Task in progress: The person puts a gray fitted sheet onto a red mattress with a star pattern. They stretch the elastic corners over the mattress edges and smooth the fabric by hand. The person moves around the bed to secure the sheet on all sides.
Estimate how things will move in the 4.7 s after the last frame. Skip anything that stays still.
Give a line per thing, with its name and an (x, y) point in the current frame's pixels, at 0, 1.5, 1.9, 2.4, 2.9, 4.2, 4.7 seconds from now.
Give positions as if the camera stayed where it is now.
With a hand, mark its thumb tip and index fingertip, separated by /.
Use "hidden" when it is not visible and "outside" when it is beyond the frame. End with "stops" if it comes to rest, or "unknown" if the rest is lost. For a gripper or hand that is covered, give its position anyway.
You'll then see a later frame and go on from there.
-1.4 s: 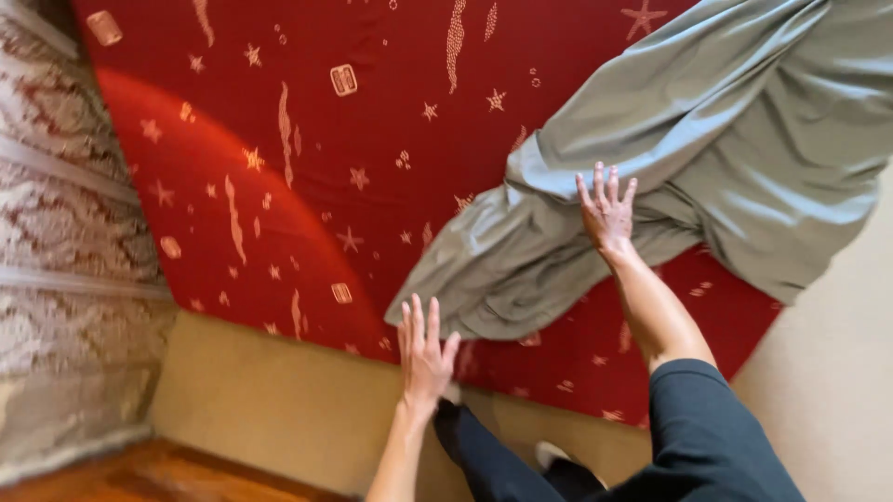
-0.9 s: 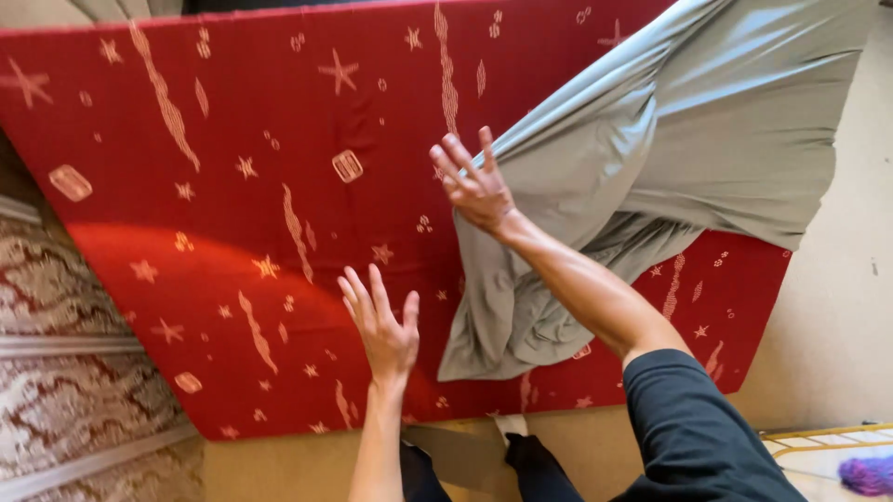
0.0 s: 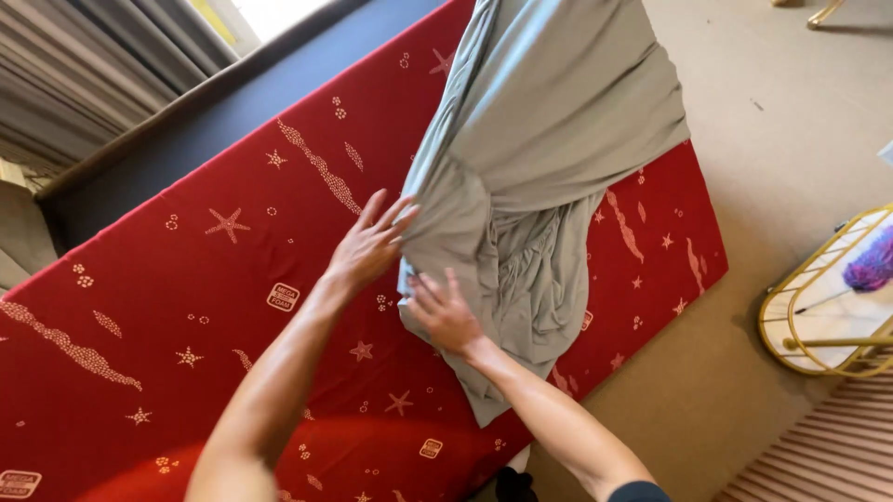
gray fitted sheet: (537, 188) (323, 318) (252, 399) (180, 380) (153, 421) outside (27, 480)
red star-patterned mattress: (349, 307) (349, 307) (349, 307) (349, 307) (349, 307) hidden outside
left hand: (392, 251)/(386, 247) (104, 373)/(97, 321) (112, 402)/(99, 351) outside outside outside outside
right hand: (419, 308)/(415, 292) (134, 461)/(139, 407) outside outside outside unknown

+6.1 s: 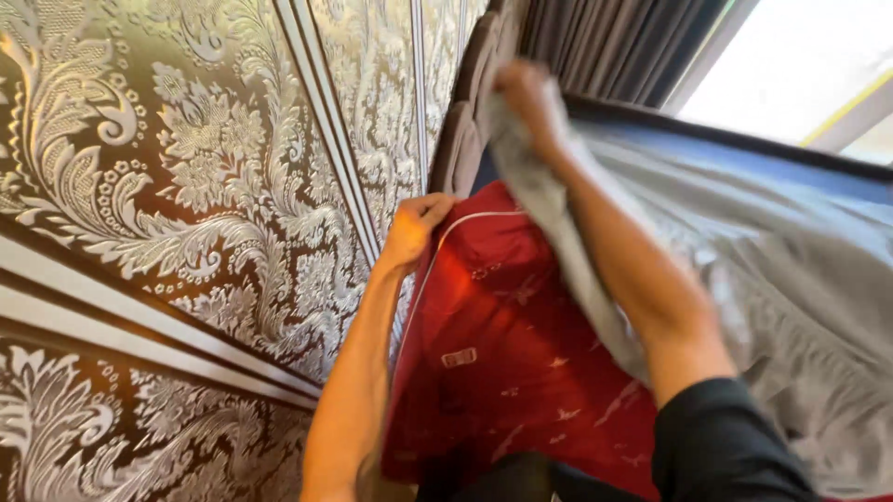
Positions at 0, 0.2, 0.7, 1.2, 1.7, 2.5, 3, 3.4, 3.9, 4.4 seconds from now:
gray fitted sheet: (746, 279) (741, 296) (715, 293) (702, 308) (708, 334) (644, 353) (614, 365) (584, 366) (594, 369) (598, 342)
red star-patterned mattress: (572, 349) (568, 364) (574, 375) (580, 387) (582, 402) (549, 441) (546, 477) (538, 476) (541, 488) (588, 482)
left hand: (453, 203)/(466, 207) (445, 204)/(459, 200) (465, 219)/(437, 182) (440, 228)/(435, 199) (415, 261)/(421, 225) (408, 232)/(432, 222) (427, 257)/(449, 251) (407, 271)/(423, 255) (397, 288)/(419, 258) (404, 255)/(421, 228)
right hand: (488, 100)/(488, 101) (453, 129)/(471, 132) (437, 215)/(437, 202) (452, 208)/(454, 204) (479, 255)/(469, 241) (411, 310)/(417, 245) (400, 336)/(410, 262) (433, 242)/(439, 222) (432, 224)/(438, 221) (390, 415)/(390, 408)

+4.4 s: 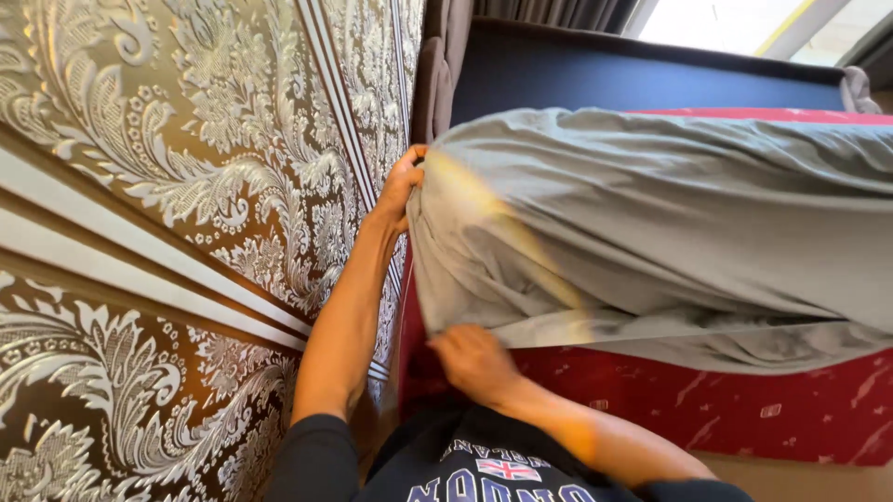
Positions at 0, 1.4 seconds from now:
red star-patterned mattress: (642, 370) (589, 339)
left hand: (428, 183)/(440, 154) (441, 145)/(455, 157)
right hand: (440, 344)/(439, 337) (475, 116)/(486, 108)

